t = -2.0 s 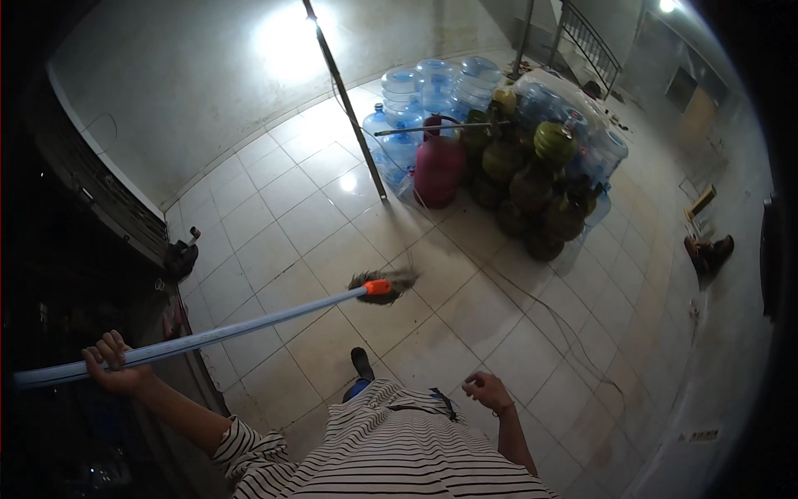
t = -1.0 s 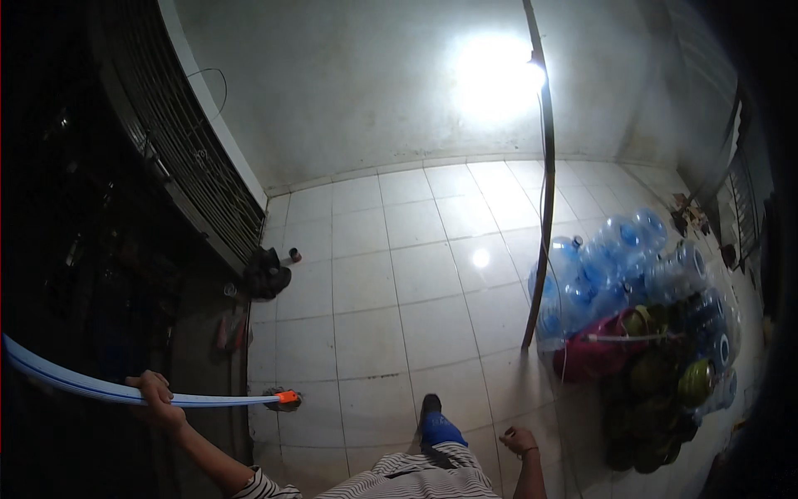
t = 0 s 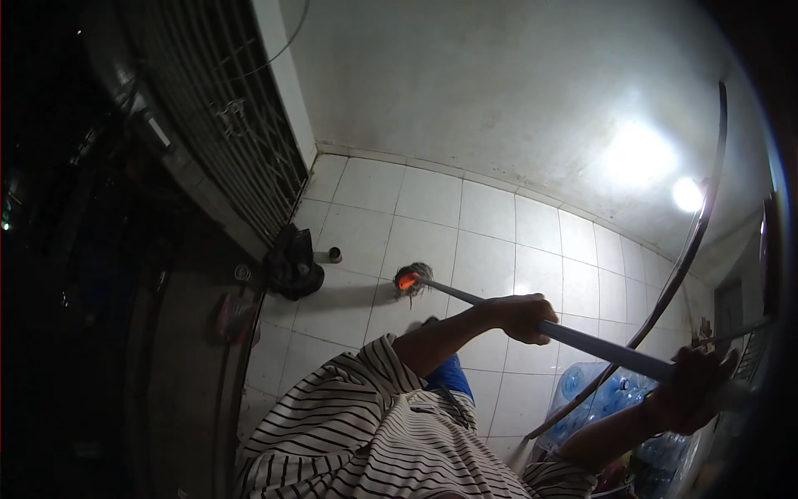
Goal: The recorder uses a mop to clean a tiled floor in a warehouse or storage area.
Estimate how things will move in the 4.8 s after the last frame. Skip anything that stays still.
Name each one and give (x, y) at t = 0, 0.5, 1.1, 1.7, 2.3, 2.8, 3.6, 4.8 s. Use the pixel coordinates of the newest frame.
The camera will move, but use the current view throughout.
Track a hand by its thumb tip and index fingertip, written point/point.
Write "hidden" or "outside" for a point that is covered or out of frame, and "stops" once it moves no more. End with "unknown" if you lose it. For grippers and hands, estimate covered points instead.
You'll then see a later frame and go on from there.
string mop with light blue handle and orange clamp: (471, 298) (444, 227) (404, 227) (489, 329) (544, 411) (406, 444) outside outside
left hand: (547, 342)/(538, 336) (472, 272)/(465, 271) (411, 277)/(414, 279) (489, 388)/(486, 385) (532, 452)/(532, 447) (425, 457)/(415, 455) outside outside
right hand: (696, 407)/(718, 355) (510, 261)/(515, 266) (458, 287)/(465, 282) (555, 383)/(555, 392) outside/(584, 492) outside outside unknown

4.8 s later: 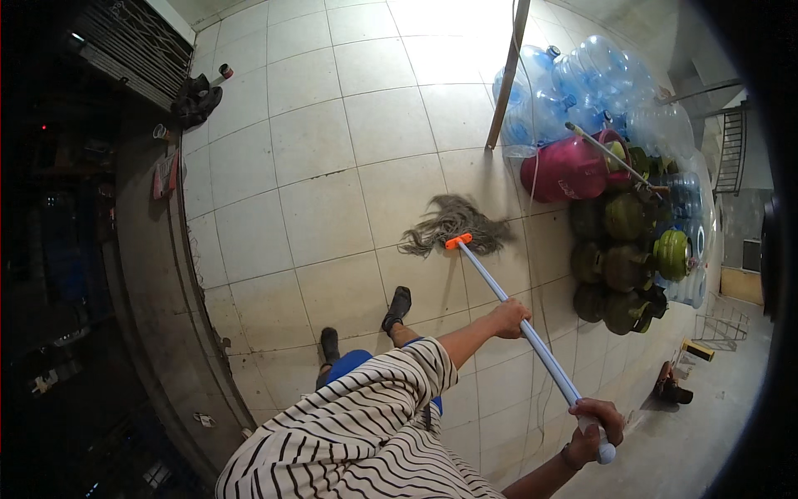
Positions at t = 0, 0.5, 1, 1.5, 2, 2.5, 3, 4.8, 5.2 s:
string mop with light blue handle and orange clamp: (500, 292) (304, 363) (467, 378) (497, 416) (316, 439) (446, 463) (303, 442) (533, 451) (540, 443)
left hand: (525, 334)/(521, 326) (344, 356)/(343, 357) (507, 385)/(494, 385) (518, 428)/(512, 422) (356, 420)/(345, 423) (478, 464)/(478, 459) (347, 436)/(342, 435) (507, 457)/(510, 458) (516, 452)/(520, 449)
right hand: (591, 421)/(592, 409) (418, 405)/(411, 397) (578, 472)/(577, 467) outside (409, 498)/(406, 493) outside outside outside outside

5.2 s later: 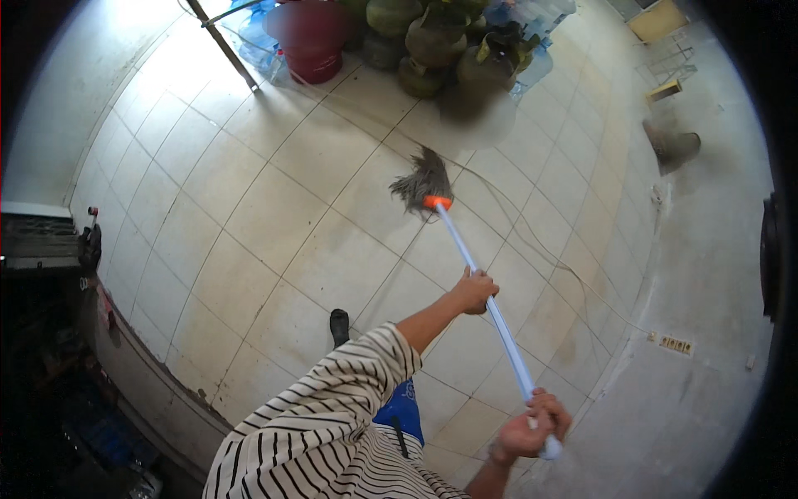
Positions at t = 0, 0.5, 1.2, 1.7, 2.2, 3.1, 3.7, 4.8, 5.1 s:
string mop with light blue handle and orange clamp: (470, 262) (273, 346) (323, 266) (493, 235) (517, 355) (612, 412) (521, 474) (429, 461) (449, 449)
left hand: (484, 306)/(488, 298) (328, 334)/(323, 334) (380, 252)/(365, 246) (522, 245)/(513, 235) (530, 325)/(523, 322) (543, 409)/(546, 408) (499, 425)/(495, 430) (415, 390)/(406, 397) (440, 400)/(434, 401)
right hand: (549, 415)/(548, 408) (404, 313)/(399, 322) (478, 316)/(478, 319) (583, 353)/(589, 342) (616, 408)/(617, 402) (686, 396)/(686, 394) (597, 496)/(593, 498) (461, 490)/(453, 478) (475, 461)/(479, 455)

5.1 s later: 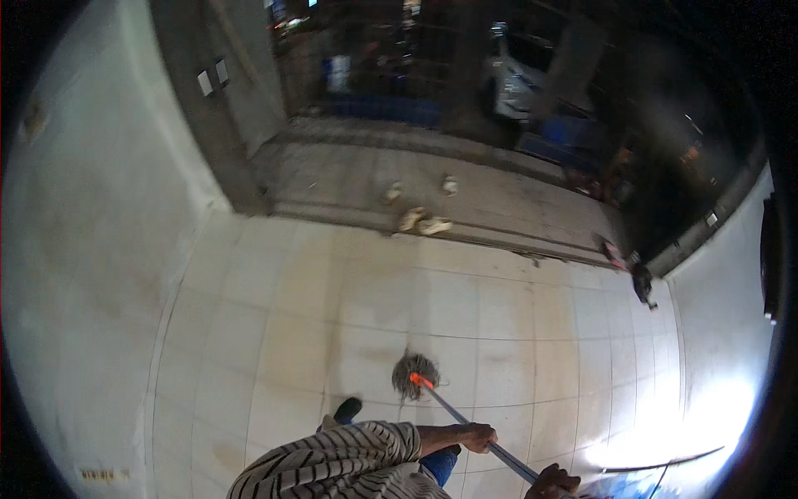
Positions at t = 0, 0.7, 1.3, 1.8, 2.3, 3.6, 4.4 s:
string mop with light blue handle and orange clamp: (460, 418) (240, 349) (179, 309) (142, 327) (174, 240) (140, 377) (177, 330)
left hand: (486, 450)/(486, 444) (286, 368)/(286, 360) (216, 320)/(214, 316) (175, 334)/(173, 330) (207, 243)/(204, 241) (164, 360)/(163, 359) (168, 331)/(168, 328)
right hand: (542, 472)/(544, 478) (278, 400)/(283, 393) (190, 311)/(195, 311) (154, 284)/(152, 281) (194, 192)/(198, 190) (150, 309)/(150, 316) (224, 305)/(227, 302)

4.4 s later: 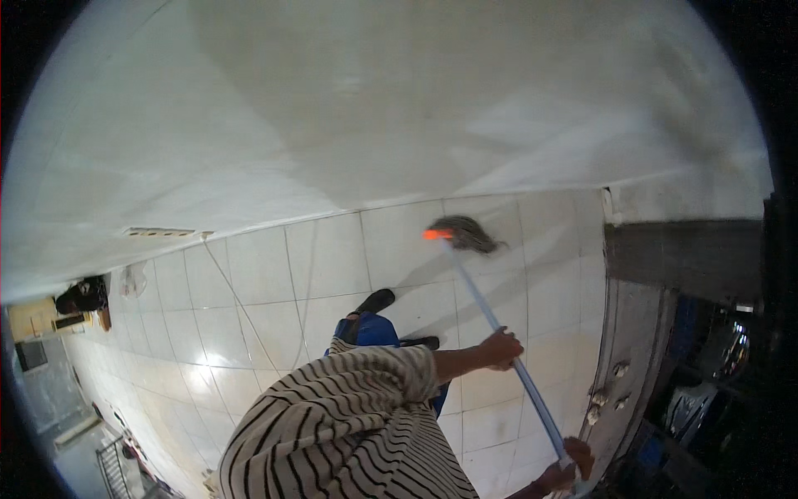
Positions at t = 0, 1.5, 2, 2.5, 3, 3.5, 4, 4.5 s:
string mop with light blue handle and orange clamp: (493, 321) (470, 327) (488, 354) (580, 290) (589, 377) (605, 306) (602, 327) (631, 248)
left hand: (508, 363)/(511, 357) (485, 373)/(492, 367) (463, 389)/(471, 388) (540, 319)/(560, 305) (549, 412)/(550, 407) (569, 323)/(573, 321) (572, 372)/(572, 368) (599, 284)/(599, 283)
right hand: (561, 464)/(564, 465) (558, 461)/(562, 452) (470, 483)/(474, 475) (562, 362)/(558, 363) (602, 464)/(595, 461) (588, 361)/(591, 360) (623, 428)/(613, 434) (656, 330)/(647, 330)

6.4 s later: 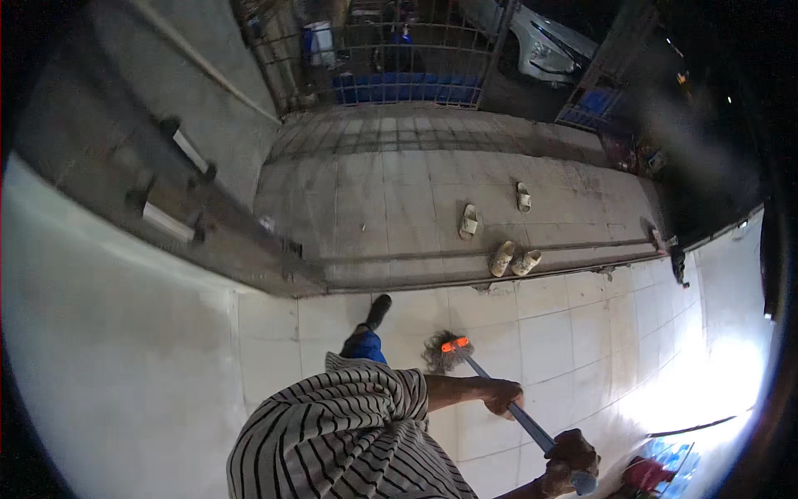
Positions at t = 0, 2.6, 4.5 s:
string mop with light blue handle and orange clamp: (484, 375) (639, 347) (699, 321)
left hand: (504, 414)/(502, 409) (628, 375)/(625, 373) (686, 350)/(684, 347)
right hand: (560, 444)/(555, 453) (649, 406)/(644, 402) (723, 344)/(721, 347)

